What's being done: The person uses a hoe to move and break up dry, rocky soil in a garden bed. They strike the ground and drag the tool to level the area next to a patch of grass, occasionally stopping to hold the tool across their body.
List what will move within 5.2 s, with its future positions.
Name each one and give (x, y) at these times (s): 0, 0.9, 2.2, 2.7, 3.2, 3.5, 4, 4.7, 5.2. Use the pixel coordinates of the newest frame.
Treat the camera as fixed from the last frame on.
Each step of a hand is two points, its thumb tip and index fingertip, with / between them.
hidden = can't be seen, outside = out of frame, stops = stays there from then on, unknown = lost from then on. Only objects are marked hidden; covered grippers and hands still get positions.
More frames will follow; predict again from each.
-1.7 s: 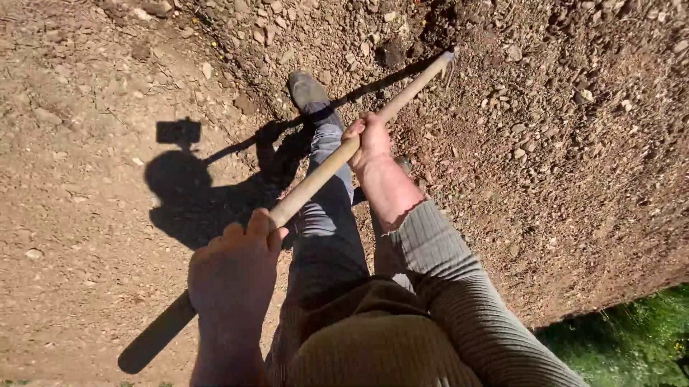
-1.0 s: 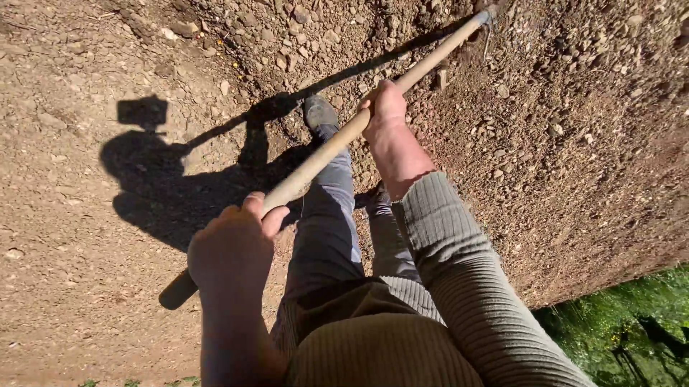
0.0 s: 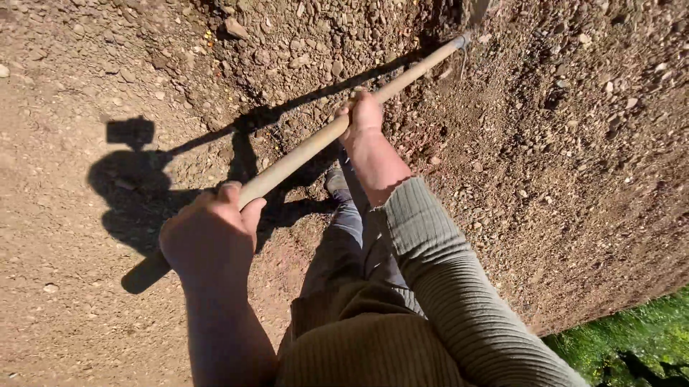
wooden-handled hoe: (318, 143) outside hidden hidden hidden hidden hidden hidden hidden
left hand: (263, 204)/(230, 194) (272, 2)/outside unknown
right hand: (357, 92)/(356, 94) outside unknown

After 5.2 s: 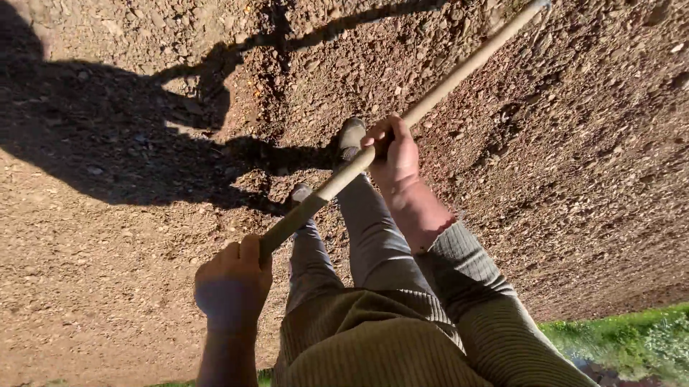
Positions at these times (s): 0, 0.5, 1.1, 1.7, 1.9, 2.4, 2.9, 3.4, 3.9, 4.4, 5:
wooden-handled hoe: (361, 162) (389, 243) (346, 308) outside (290, 379) outside outside outside outside outside outside
left hand: (262, 241)/(252, 248) (271, 269)/(268, 273) (243, 358)/(233, 357) outside outside outside outside outside outside outside outside
right hand: (389, 117)/(390, 125) (444, 210)/(441, 219) (410, 250)/(410, 260) (378, 318)/(354, 328) (389, 299)/(383, 296) (311, 271)/(307, 277) (197, 373)/(204, 370) (141, 386)/outside (41, 377)/(43, 386) outside outside

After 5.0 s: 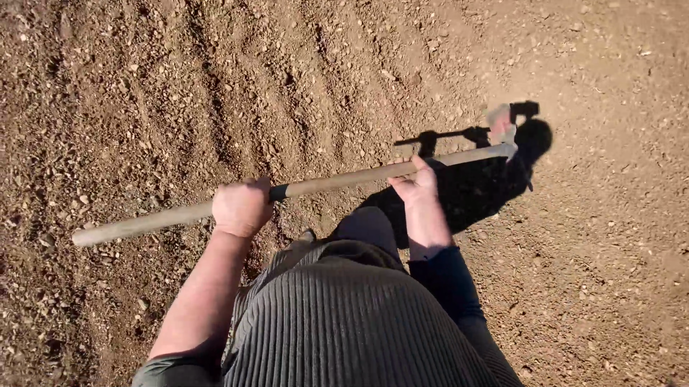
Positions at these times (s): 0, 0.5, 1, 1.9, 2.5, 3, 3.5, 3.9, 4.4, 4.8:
wooden-handled hoe: (312, 186) (332, 99) (300, 23) outside outside outside outside outside outside outside
left hand: (273, 204)/(261, 199) (302, 89)/(301, 100) (264, 15)/(263, 28) outside outside outside outside outside outside outside
right hand: (413, 156)/(410, 159) (417, 67)/(417, 71) outside outside outside outside outside outside outside outside

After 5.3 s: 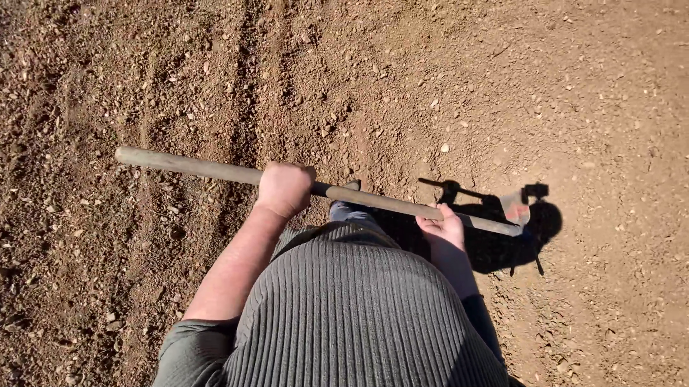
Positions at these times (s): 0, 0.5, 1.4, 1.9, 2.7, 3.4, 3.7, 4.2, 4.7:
wooden-handled hoe: (328, 191) (340, 94) outside outside outside outside outside outside outside
left hand: (297, 184)/(297, 191) (316, 79)/(308, 85) outside outside outside outside outside outside outside
right hand: (443, 204)/(438, 207) (448, 97)/(450, 98) (445, 1)/(440, 5) outside outside outside outside outside outside

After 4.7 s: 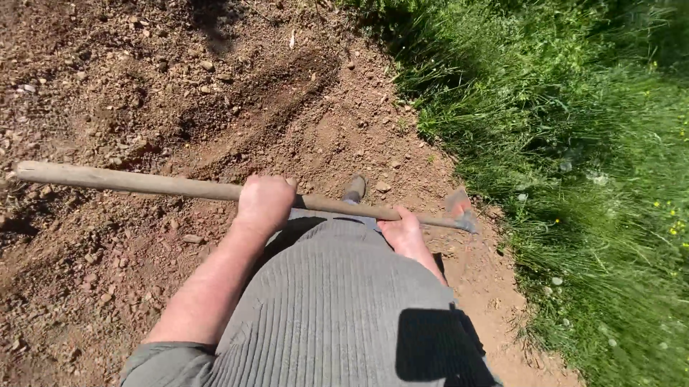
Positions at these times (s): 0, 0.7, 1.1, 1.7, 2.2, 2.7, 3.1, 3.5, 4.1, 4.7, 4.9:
wooden-handled hoe: (293, 201) (287, 170) (300, 151) (326, 114) (304, 123) (309, 130) (289, 139) (285, 136) (288, 148) (267, 148) (261, 159)
left hand: (282, 191)/(285, 193) (259, 164)/(260, 168) (300, 130)/(284, 138) (329, 110)/(323, 119) (309, 126)/(298, 139) (307, 132)/(300, 138) (284, 163)/(282, 164) (282, 153)/(279, 153) (288, 168)/(279, 167) (277, 165)/(274, 169) (268, 186)/(269, 186)
right hand: (394, 204)/(389, 207) (344, 119)/(345, 121) (332, 105)/(334, 108) (324, 73)/(325, 76) (302, 91)/(304, 95) (312, 70)/(312, 74) (288, 104)/(294, 105) (276, 82)/(277, 89) (288, 102)/(291, 108) (238, 96)/(244, 104) (238, 116)/(242, 121)

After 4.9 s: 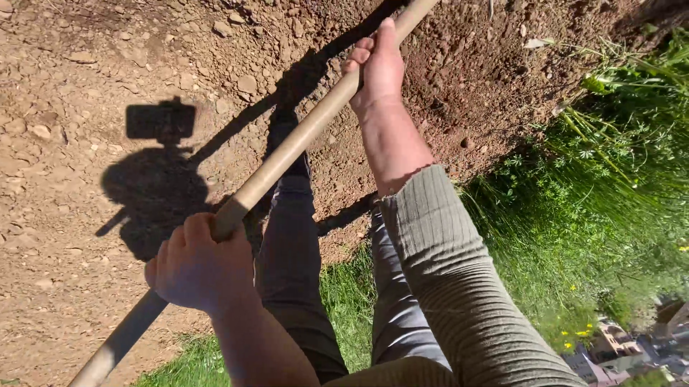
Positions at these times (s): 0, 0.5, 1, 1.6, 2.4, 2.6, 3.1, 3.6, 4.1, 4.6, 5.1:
wooden-handled hoe: (280, 161) (269, 144) (165, 149) outside hidden hidden hidden hidden hidden hidden hidden
left hand: (212, 213)/(213, 226) (218, 196)/(214, 195) (111, 241)/(113, 254) outside unknown
right hand: (385, 22)/(373, 43) outside outside outside unknown

